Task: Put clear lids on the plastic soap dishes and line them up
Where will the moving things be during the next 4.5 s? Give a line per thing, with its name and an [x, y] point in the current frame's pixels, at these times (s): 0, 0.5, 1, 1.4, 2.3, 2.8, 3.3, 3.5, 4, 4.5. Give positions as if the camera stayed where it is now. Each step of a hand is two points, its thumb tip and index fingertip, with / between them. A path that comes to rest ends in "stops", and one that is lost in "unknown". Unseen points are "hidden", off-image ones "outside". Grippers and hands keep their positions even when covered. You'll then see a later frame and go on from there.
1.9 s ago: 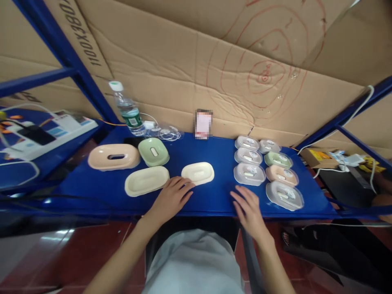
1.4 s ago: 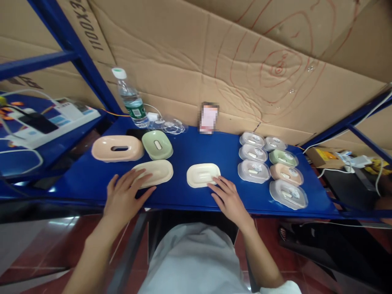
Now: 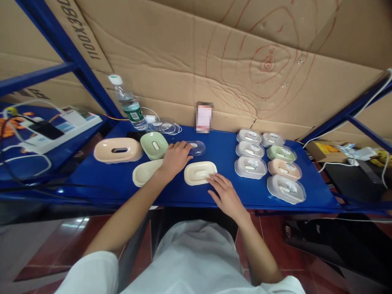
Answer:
peach soap dish: [118, 149] [118, 149] [118, 149] [118, 149] [154, 153] [202, 169] [209, 172] [210, 171] stops
cream soap dish base: [200, 172] [200, 172] [200, 172] [200, 172] [200, 172] [206, 181] [209, 182] [210, 181] hidden hidden
left hand: [192, 156]/[193, 149] [170, 138]/[165, 126] [166, 172]/[167, 159] [139, 170]/[138, 156] [151, 155]/[151, 154] [204, 183]/[209, 177] [206, 186]/[210, 176] [205, 184]/[208, 172] [202, 182]/[204, 171] [201, 183]/[204, 172]
right hand: [209, 192]/[205, 178] [210, 192]/[205, 179] [210, 192]/[205, 179] [210, 191]/[205, 180] [210, 191]/[204, 179] [212, 189]/[208, 174] [220, 184]/[216, 178] [220, 184]/[218, 178] [207, 138]/[206, 142] [206, 136]/[207, 139]

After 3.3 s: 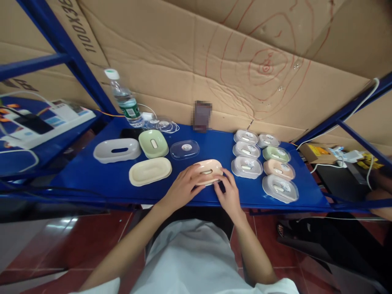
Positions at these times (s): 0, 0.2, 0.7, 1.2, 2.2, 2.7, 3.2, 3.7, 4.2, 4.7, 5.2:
peach soap dish: [206, 171] [208, 170] [205, 168] [206, 168] [206, 172] [206, 168] [204, 171] [206, 172] [204, 172] [205, 175] [252, 134]
clear plastic lid: [185, 149] [185, 149] [185, 149] [185, 149] [189, 147] [193, 148] [200, 153] [206, 170] [204, 169] [205, 173] [253, 133]
left hand: [204, 185]/[208, 175] [203, 183]/[205, 171] [200, 181]/[202, 170] [199, 182]/[201, 171] [186, 155]/[187, 144] [189, 154]/[190, 145] [193, 165]/[196, 152] [198, 184]/[205, 173] [197, 183]/[202, 173] [198, 187]/[202, 176] [186, 175]/[187, 156]
right hand: [217, 183]/[214, 177] [218, 183]/[216, 177] [206, 138]/[204, 141] [204, 135]/[206, 138] [208, 186]/[208, 170] [213, 179]/[207, 173] [208, 184]/[203, 177] [211, 182]/[213, 165] [213, 181]/[210, 166] [211, 189]/[214, 166] [253, 142]/[259, 128]

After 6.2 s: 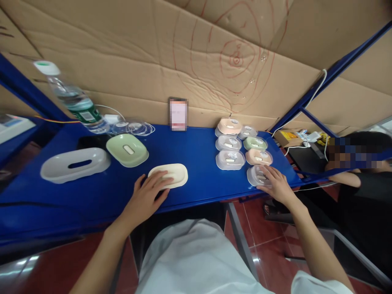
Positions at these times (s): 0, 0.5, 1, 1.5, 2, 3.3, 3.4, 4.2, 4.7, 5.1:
green soap dish: [127, 149] [127, 149] [127, 149] [127, 149] [127, 149] [140, 143] [141, 139] [176, 161] [180, 158] [180, 160]
cream soap dish base: [168, 176] [167, 175] [168, 175] [172, 160] [175, 163] [175, 163] [176, 164] hidden hidden hidden
cream soap dish base: hidden hidden hidden hidden hidden [154, 151] [137, 161] stops
clear plastic lid: [138, 130] [138, 130] [138, 130] [137, 129] [156, 134] [158, 133] [158, 133] [158, 133] [155, 130] [154, 137]
lidded grey soap dish: [259, 176] [263, 136] [251, 128] stops
left hand: [166, 189]/[173, 182] [167, 188]/[174, 179] [168, 187]/[173, 177] [145, 135]/[135, 118] [160, 136]/[162, 132] [146, 149]/[146, 144] [154, 151]/[154, 145] [173, 170]/[177, 165] [155, 132]/[155, 125] [155, 143]/[155, 133]
right hand: [258, 184]/[260, 168] [261, 145]/[265, 132] [248, 130]/[254, 119] [181, 172]/[175, 162] [182, 173]/[175, 162] [184, 173]/[177, 157] [184, 173]/[179, 153] [186, 172]/[185, 164] [186, 173]/[185, 166] [185, 173]/[180, 164]

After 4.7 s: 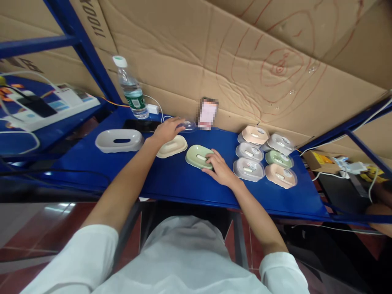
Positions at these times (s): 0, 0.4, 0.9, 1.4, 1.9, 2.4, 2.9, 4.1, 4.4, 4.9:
green soap dish: [200, 157] [199, 158] [202, 158] [201, 156] [203, 150] [275, 154] [279, 155] stops
grey soap dish: [119, 140] [119, 140] [119, 140] [119, 140] [119, 140] [119, 140] [119, 140] [119, 140] [121, 141] [162, 149]
cream soap dish base: [171, 146] [171, 146] [171, 146] [171, 146] [171, 146] [171, 146] [176, 145] [172, 149] [178, 151] [178, 151]
clear plastic lid: [184, 126] [182, 132] [202, 144] [201, 153] [204, 148] [276, 153] [280, 154] stops
left hand: [184, 128]/[185, 121] [181, 138]/[183, 128] [193, 150]/[196, 144] [199, 164]/[204, 156] [192, 153]/[195, 140] [193, 155]/[199, 149] [178, 163]/[182, 147] [163, 165]/[168, 159] [137, 149]/[135, 136] [166, 158]/[168, 152]
right hand: [202, 172]/[202, 165] [201, 172]/[198, 162] [201, 169]/[214, 142] [203, 168]/[201, 153] [206, 164]/[203, 151] [275, 163]/[283, 151] [279, 166]/[286, 154] [289, 161]/[297, 150] [229, 170]/[223, 158] [192, 173]/[192, 151]

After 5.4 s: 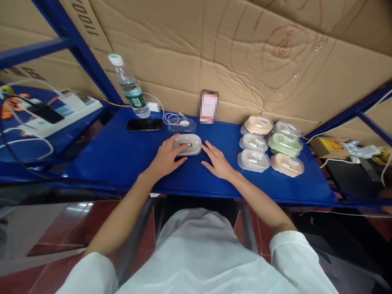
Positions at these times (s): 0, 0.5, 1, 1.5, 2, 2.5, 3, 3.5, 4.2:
grey soap dish: [187, 145] [195, 139] [202, 146] [196, 149] [198, 151] [198, 151] [201, 148] [257, 139] [259, 137]
clear plastic lid: [182, 125] [182, 125] [182, 125] [182, 127] [198, 145] [199, 148] [202, 146] [258, 137] [260, 135]
lidded grey soap dish: [254, 161] [254, 161] [254, 161] [254, 161] [254, 161] [254, 161] [254, 161] [254, 161] [228, 164]
left hand: [185, 157]/[188, 147] [198, 149]/[193, 133] [204, 156]/[203, 142] [182, 133]/[181, 124] [194, 156]/[196, 145] [194, 159]/[197, 149] [195, 161]/[196, 147] [193, 160]/[197, 149] [208, 176]/[215, 154]
right hand: [203, 162]/[200, 144] [205, 160]/[206, 140] [208, 156]/[205, 147] [206, 159]/[204, 147] [207, 158]/[205, 144] [208, 157]/[205, 146] [208, 157]/[205, 143] [261, 149]/[266, 136] [227, 175]/[223, 163]

